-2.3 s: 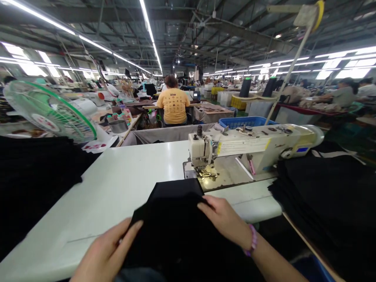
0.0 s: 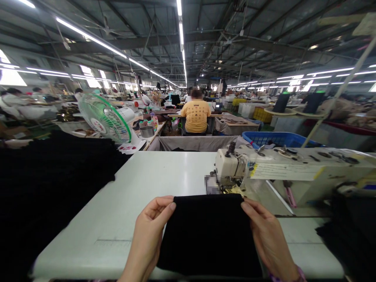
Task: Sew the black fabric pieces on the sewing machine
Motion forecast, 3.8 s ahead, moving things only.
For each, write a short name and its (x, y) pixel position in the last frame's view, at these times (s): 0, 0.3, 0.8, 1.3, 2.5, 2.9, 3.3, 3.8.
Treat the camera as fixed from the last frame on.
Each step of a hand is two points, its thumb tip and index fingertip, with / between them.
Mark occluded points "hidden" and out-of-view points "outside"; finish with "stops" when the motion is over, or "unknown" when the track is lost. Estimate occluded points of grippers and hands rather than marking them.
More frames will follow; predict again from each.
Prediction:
black fabric piece: (209, 235) (208, 234) (213, 228) (199, 215) (210, 224) (206, 214) (201, 187) (198, 175)
left hand: (179, 203)/(173, 205) (177, 203)/(166, 201) unknown
right hand: (243, 204)/(241, 201) (240, 202)/(239, 200) (242, 198)/(242, 201) (238, 211)/(240, 212) (255, 263)/(243, 259) (253, 262)/(238, 246) (233, 216)/(227, 210) (235, 219)/(228, 210)

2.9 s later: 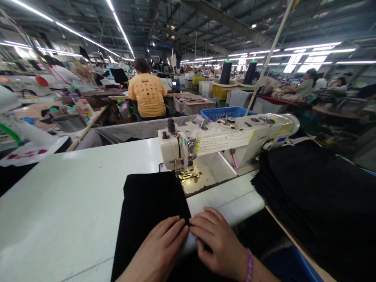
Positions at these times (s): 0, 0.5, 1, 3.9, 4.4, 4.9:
black fabric piece: (152, 215) (146, 184) (143, 171) hidden hidden hidden
black fabric piece: hidden hidden hidden (129, 217) outside (118, 256)
left hand: (174, 247)/(190, 231) (170, 201)/(180, 196) (169, 179)/(172, 173) (71, 218)/(85, 195) unknown
right hand: (202, 241)/(187, 234) (186, 202)/(179, 198) (187, 205)/(180, 198) (179, 203)/(174, 197) (167, 261)/(128, 274) (170, 229)/(156, 226)

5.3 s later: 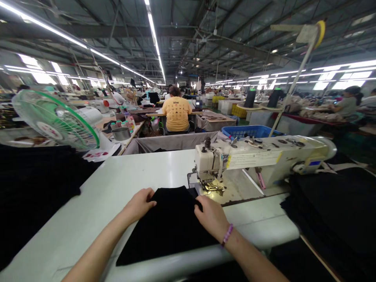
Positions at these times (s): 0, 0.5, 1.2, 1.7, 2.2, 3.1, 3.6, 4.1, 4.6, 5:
black fabric piece: (170, 226) (172, 235) (183, 223) (184, 219) (187, 221) (182, 219) (184, 215) (161, 221) (188, 225) (192, 219)
left hand: (154, 203)/(152, 202) (144, 225)/(144, 220) (144, 218)/(139, 210) (133, 213)/(134, 211) (128, 213)/(130, 212) (136, 207)/(123, 208) unknown
right hand: (197, 207)/(193, 206) (197, 193)/(192, 195) (216, 198)/(213, 191) (229, 191)/(225, 185) (228, 192)/(225, 188) (224, 189)/(221, 184) (218, 187)/(222, 184) (198, 269)/(197, 264) (228, 255)/(217, 255) (232, 245)/(224, 248)

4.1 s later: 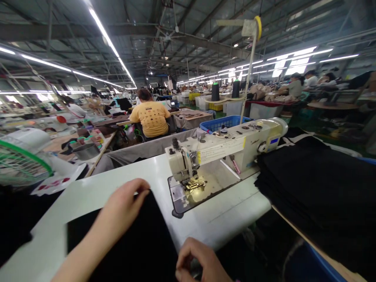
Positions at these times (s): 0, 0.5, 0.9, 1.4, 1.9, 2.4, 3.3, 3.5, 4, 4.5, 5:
black fabric piece: (132, 243) (170, 234) (174, 226) (174, 227) (174, 226) (174, 225) (167, 222) (163, 211) (158, 189) (154, 185) (149, 216)
left hand: (149, 189)/(147, 190) (179, 192)/(177, 193) (182, 186)/(180, 185) (183, 190)/(184, 192) (182, 189)/(182, 193) (180, 186)/(180, 192) (195, 250)/(203, 238) (193, 232)/(199, 221) (184, 200)/(189, 196) (179, 192)/(182, 187) (167, 189)/(170, 183)
right hand: (182, 276)/(179, 272) (212, 249)/(201, 253) (215, 238)/(207, 244) (211, 241)/(207, 249) (211, 239)/(208, 250) (215, 239)/(206, 245) (210, 240)/(200, 239) (203, 226)/(195, 225) (192, 200)/(189, 199) (192, 209)/(186, 203) (184, 215)/(177, 208)

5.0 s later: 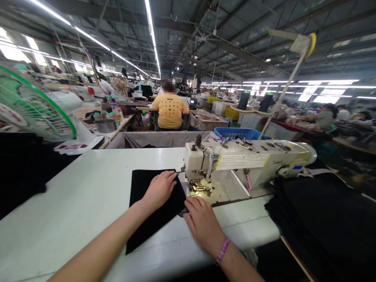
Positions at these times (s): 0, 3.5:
left hand: (175, 182)/(178, 177) (115, 235)/(99, 252)
right hand: (186, 214)/(181, 204) (185, 230)/(184, 237)

